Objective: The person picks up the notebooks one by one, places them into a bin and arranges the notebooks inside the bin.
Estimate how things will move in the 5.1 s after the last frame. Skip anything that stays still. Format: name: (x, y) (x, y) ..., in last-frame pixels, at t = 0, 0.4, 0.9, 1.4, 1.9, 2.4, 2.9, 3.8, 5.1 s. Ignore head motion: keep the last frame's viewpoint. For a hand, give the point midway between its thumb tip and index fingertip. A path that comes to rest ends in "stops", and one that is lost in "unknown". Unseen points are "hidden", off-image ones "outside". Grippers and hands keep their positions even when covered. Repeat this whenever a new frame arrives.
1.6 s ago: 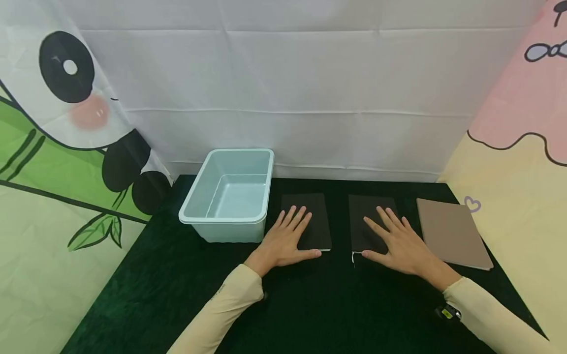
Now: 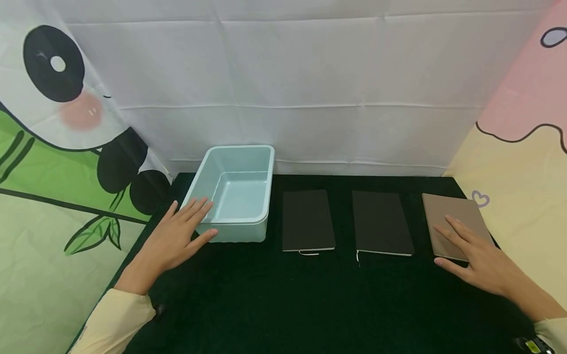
left hand: (206, 217) (195, 220) (192, 221) (189, 218) stops
right hand: (427, 242) (444, 244) (454, 246) (462, 247) (469, 247) (471, 247) (473, 250) (472, 252) (465, 246)

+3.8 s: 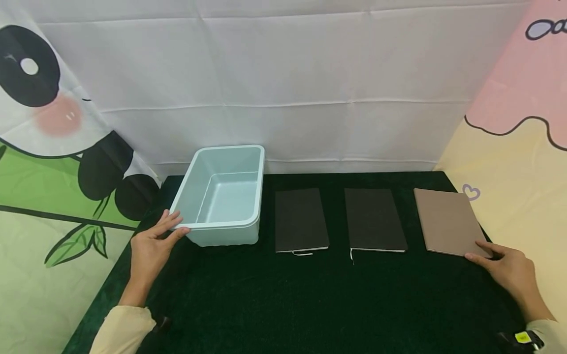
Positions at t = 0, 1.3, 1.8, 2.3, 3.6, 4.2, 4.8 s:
brown notebook: (450, 222) (450, 222) (456, 220) (456, 209) (372, 175) (325, 170) (287, 158)
right hand: (464, 247) (457, 241) (468, 235) (470, 224) (394, 186) (345, 177) (306, 165)

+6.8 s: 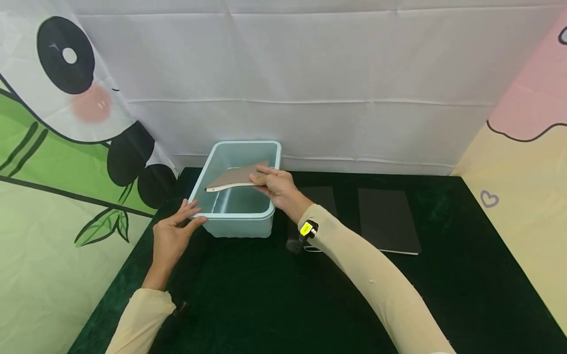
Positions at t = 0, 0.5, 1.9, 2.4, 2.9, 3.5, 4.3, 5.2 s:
brown notebook: (237, 177) (235, 184) (248, 195) stops
right hand: (245, 172) (240, 176) (255, 174) (316, 173) (358, 200) (395, 219) (399, 232) (394, 235)

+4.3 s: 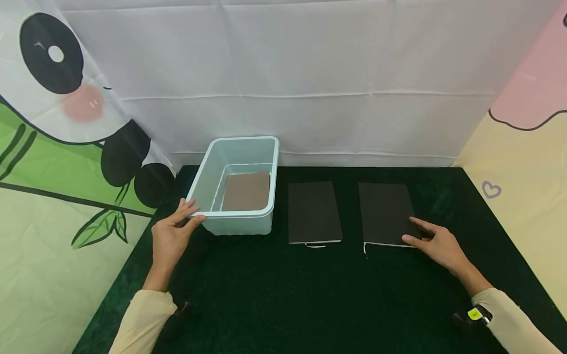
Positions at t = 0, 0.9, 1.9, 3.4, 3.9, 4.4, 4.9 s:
black notebook with ribbon: (388, 213) (388, 213) (389, 206) (391, 204) (393, 203) (394, 207) (391, 200)
right hand: (400, 227) (394, 230) (394, 227) (393, 220) (397, 216) (401, 219) (401, 211)

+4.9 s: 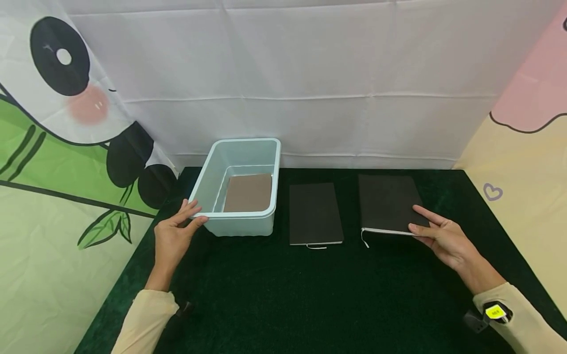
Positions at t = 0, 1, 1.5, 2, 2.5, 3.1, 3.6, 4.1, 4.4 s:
black notebook with ribbon: (392, 204) (363, 173) (335, 155) (299, 153) (270, 155) (250, 164) (245, 170) (240, 178) (241, 184)
right hand: (402, 214) (373, 180) (346, 164) (310, 159) (282, 159) (258, 164) (249, 167) (242, 172) (241, 173)

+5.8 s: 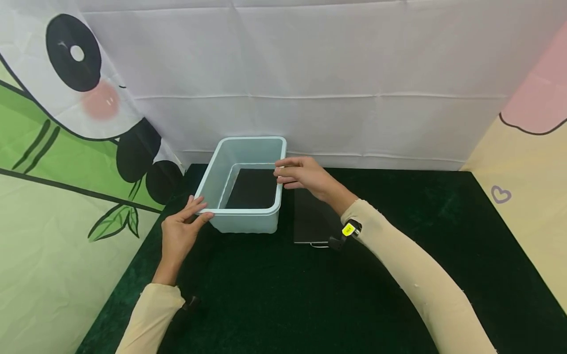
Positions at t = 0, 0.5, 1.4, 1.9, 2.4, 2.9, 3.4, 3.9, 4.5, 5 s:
right hand: (268, 169) (308, 178) (331, 204) (331, 212) (332, 218) (329, 224) (328, 225) stops

